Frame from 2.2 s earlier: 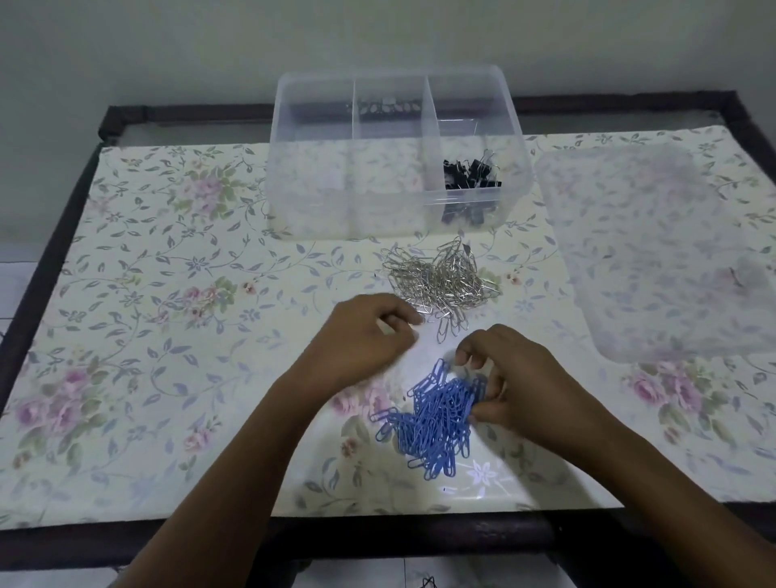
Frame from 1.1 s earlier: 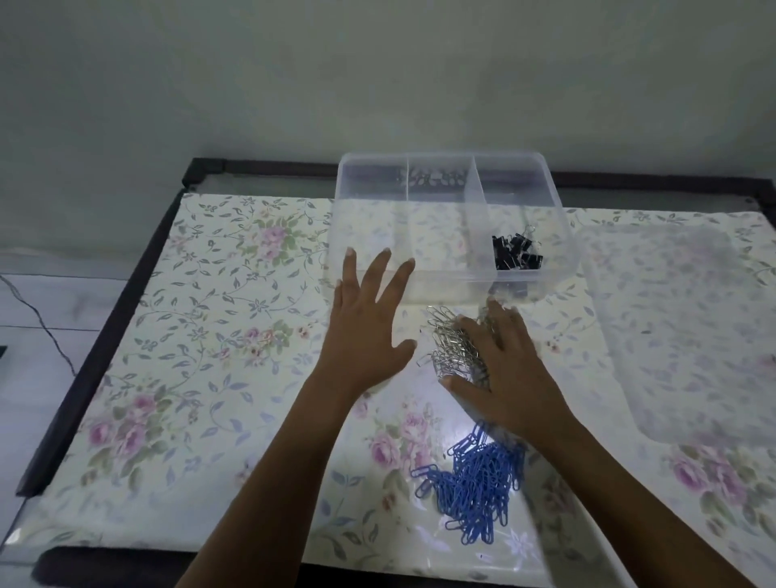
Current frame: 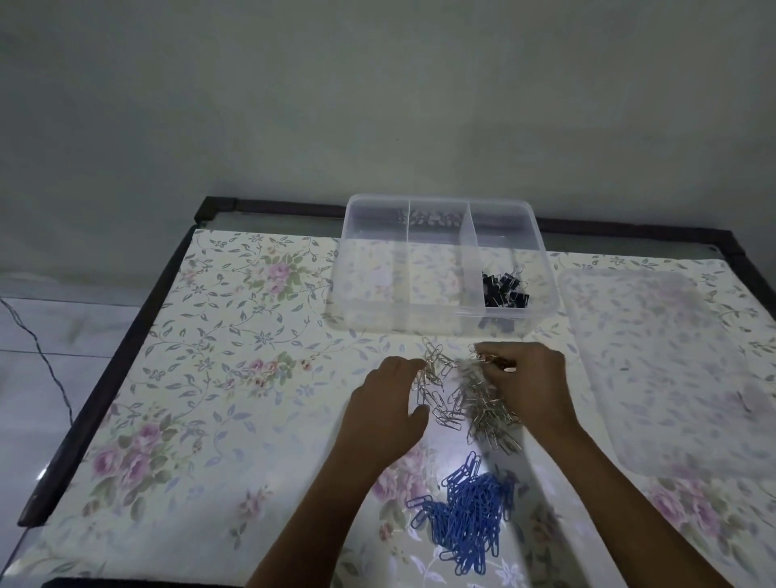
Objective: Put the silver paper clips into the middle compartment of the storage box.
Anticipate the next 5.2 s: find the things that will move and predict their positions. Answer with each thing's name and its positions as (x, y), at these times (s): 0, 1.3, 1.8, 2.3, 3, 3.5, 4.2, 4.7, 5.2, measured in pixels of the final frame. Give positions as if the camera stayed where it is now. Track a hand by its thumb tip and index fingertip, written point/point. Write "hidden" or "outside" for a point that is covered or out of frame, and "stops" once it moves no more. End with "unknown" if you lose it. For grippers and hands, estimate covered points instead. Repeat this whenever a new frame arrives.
silver paper clips: (479, 394) (448, 378) (436, 365) (445, 364) (437, 288) (435, 290) (452, 366) (427, 381) (435, 291)
left hand: (431, 398)/(426, 354) (431, 397)/(431, 366) (415, 379)/(410, 348) (426, 380)/(420, 349) (425, 376)/(422, 346) (427, 381)/(420, 349) (419, 375)/(415, 347) (414, 370)/(409, 340) (414, 369)/(409, 342)
right hand: (485, 368)/(475, 346) (463, 379)/(466, 349) (424, 398)/(420, 374) (452, 377)/(445, 373) (435, 276)/(428, 264) (486, 423)/(504, 355) (473, 362)/(479, 346) (410, 374)/(417, 347) (445, 402)/(437, 378)

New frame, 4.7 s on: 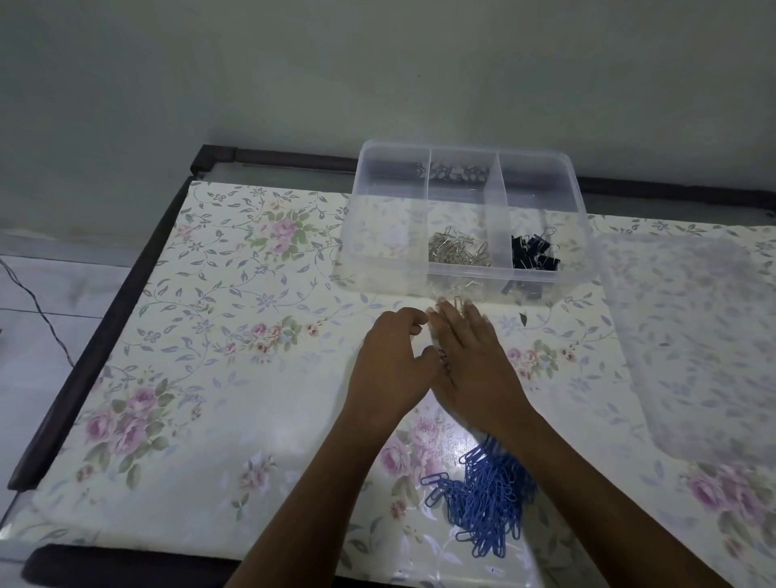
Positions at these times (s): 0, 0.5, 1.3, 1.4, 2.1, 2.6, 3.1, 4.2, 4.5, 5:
silver paper clips: (446, 352) (458, 251) (447, 246) (455, 248) stops
left hand: (432, 339)/(427, 306) (432, 338)/(427, 308) (443, 339)/(438, 309) (444, 340)/(440, 310) (444, 400)/(436, 326) (440, 402)/(421, 320) stops
right hand: (427, 343)/(434, 315) (463, 374)/(456, 348) (471, 241)/(463, 228) (489, 248)/(481, 236) (458, 325)/(452, 296) (447, 375)/(415, 365) (492, 333)/(485, 311) (488, 349)/(486, 343) (472, 339)/(473, 328) (456, 237)/(461, 239)

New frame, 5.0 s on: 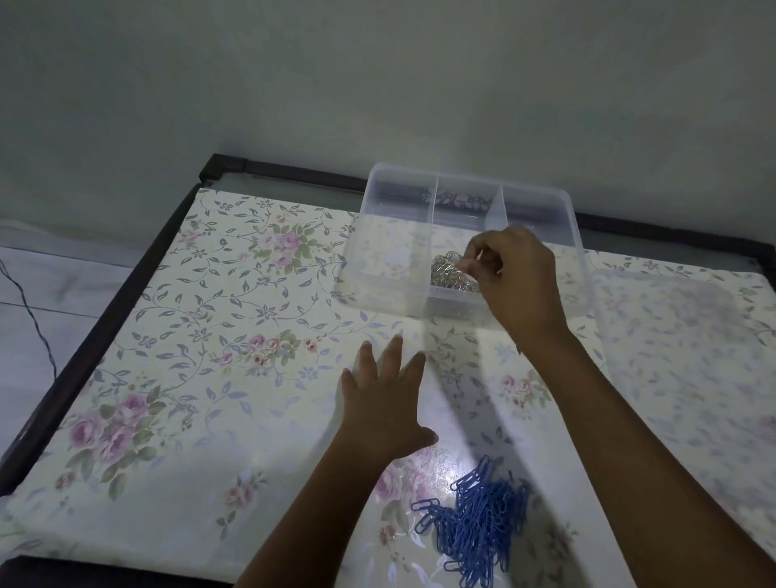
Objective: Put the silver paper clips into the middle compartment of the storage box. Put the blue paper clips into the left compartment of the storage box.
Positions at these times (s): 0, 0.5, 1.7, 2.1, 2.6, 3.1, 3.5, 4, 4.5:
blue paper clips: (475, 523) (475, 523) (484, 512) (480, 479) (469, 453) (402, 345) (392, 326) (409, 343) (458, 490)
left hand: (433, 425)/(419, 345) (411, 343)/(411, 263) outside/(472, 437) (477, 514)/(479, 455) (463, 451)/(470, 445) (413, 322)/(428, 324) (391, 307)/(382, 304) (494, 552)/(455, 446) (483, 527)/(453, 429)
right hand: (460, 264)/(465, 267) (486, 373)/(477, 352) (491, 548)/(487, 472) (527, 512)/(515, 470) (538, 460)/(526, 452) (525, 460)/(515, 451) (522, 457)/(513, 448) (513, 474)/(513, 454) (496, 470)/(490, 454)

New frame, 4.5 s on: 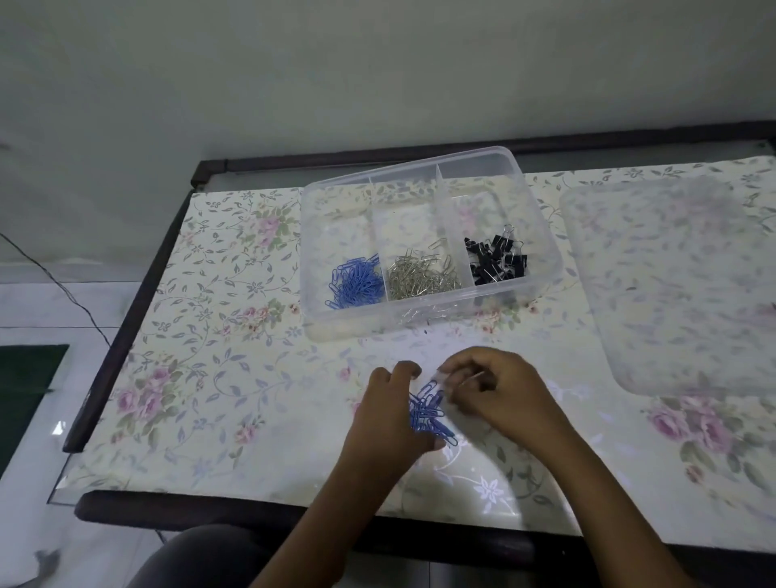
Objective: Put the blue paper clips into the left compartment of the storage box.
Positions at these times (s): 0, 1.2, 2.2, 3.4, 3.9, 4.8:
blue paper clips: (427, 410) (378, 345) (356, 282) stops
left hand: (453, 439)/(421, 359) (394, 310)/(392, 316) (446, 494)/(434, 400) (463, 396)/(460, 386) (396, 299)/(398, 302) (434, 452)/(426, 410)
right hand: (457, 387)/(445, 372) (476, 371)/(464, 363) (473, 373)/(464, 360) (474, 380)/(464, 366) (482, 374)/(470, 364) (455, 404)/(450, 378)

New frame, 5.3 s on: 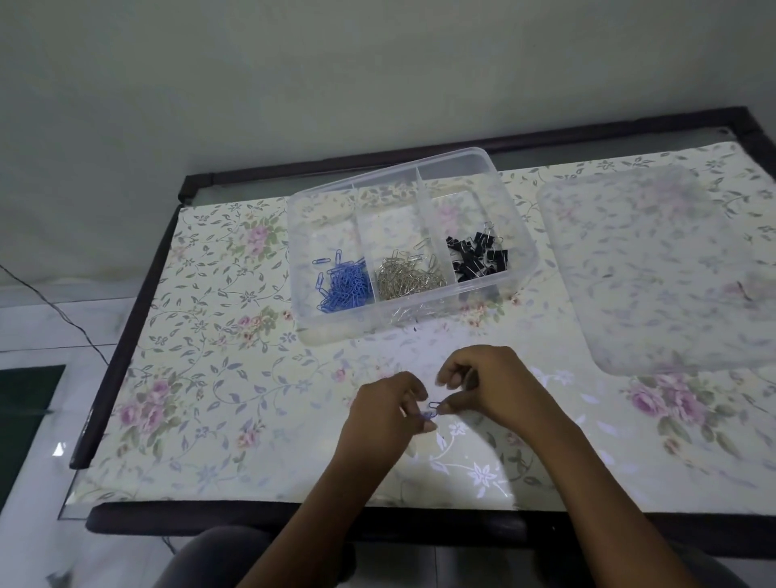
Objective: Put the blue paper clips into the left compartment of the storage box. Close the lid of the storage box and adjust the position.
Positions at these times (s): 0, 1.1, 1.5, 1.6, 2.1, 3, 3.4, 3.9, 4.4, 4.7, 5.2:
clear plastic storage box with compartments: (410, 246) (410, 246) (406, 245) (398, 257) (410, 307) (391, 316) stops
translucent plastic lid: (657, 269) (657, 269) (657, 269) (662, 271) (652, 296) (639, 292) (458, 210) (393, 282) (411, 284) stops
left hand: (432, 426)/(429, 406) (339, 281)/(341, 269) (382, 355)/(360, 307) (380, 369)/(354, 318) (376, 420)/(349, 363) (363, 397)/(353, 360) (308, 338)/(298, 308) (232, 316)/(220, 318) (277, 325)/(277, 330) (269, 333)/(275, 337) (257, 335)/(271, 365)
right hand: (440, 409)/(440, 388) (463, 359)/(452, 357) (561, 350)/(581, 315) (586, 361)/(593, 343) (591, 377)/(599, 385) (577, 351)/(585, 366) (445, 341)/(474, 362) (454, 349)/(469, 331) (542, 302)/(549, 301) (539, 318)/(535, 329) (550, 291)/(549, 278)

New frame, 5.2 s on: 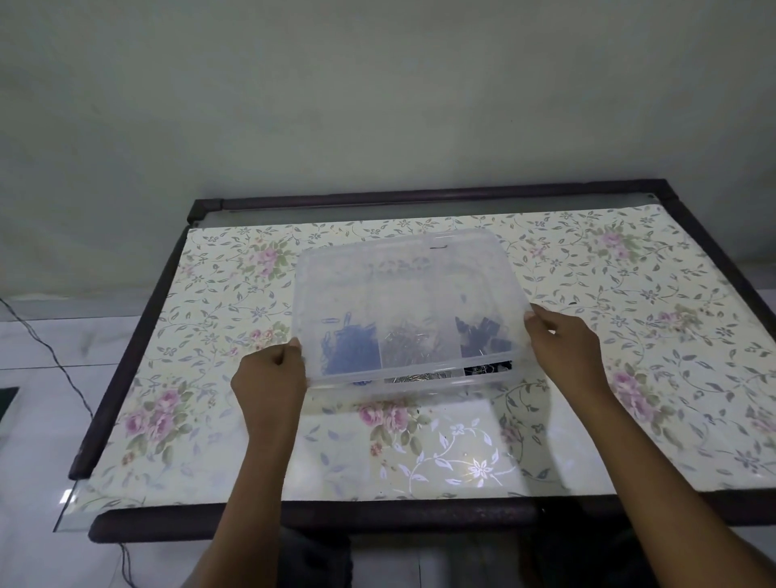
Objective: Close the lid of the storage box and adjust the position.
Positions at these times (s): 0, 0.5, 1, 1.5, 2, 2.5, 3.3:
clear plastic storage box with compartments: (412, 323) (415, 324) (423, 355) (422, 361) (426, 365) (426, 361) (429, 375)
translucent plastic lid: (411, 306) (415, 312) (421, 345) (422, 352) (426, 357) (426, 353) (429, 364)
left hand: (287, 339)/(301, 366) (295, 339)/(301, 375) (305, 388)/(299, 407) (310, 278)/(308, 294) (313, 291)/(312, 304) (308, 340)/(304, 355) (303, 410)/(299, 395)
right hand: (535, 308)/(532, 299) (526, 332)/(526, 329) (536, 381)/(555, 388) (505, 261)/(508, 281) (508, 265)/(516, 284) (527, 314)/(527, 342) (555, 391)/(545, 406)

